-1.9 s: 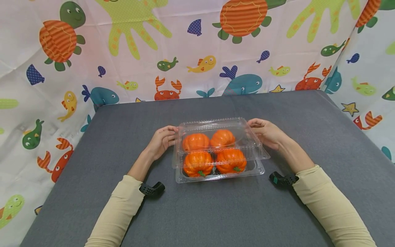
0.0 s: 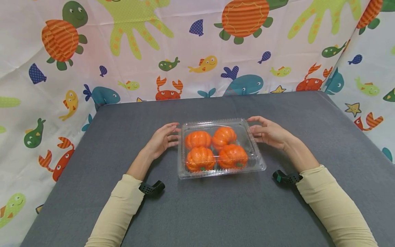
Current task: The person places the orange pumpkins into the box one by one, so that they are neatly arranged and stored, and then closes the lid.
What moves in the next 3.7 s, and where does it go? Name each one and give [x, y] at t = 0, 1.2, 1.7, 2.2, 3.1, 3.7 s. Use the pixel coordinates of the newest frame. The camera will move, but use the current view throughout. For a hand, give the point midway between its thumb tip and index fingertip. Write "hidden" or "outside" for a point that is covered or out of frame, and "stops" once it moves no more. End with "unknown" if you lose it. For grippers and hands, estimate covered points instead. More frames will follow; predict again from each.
clear plastic clamshell box: [220, 149] [218, 126] [213, 122] [211, 119] stops
left hand: [179, 125] [184, 140] [180, 134] [180, 133] [184, 136] [181, 130]
right hand: [250, 125] [249, 112] [245, 111] [245, 124] [246, 128] [249, 122]

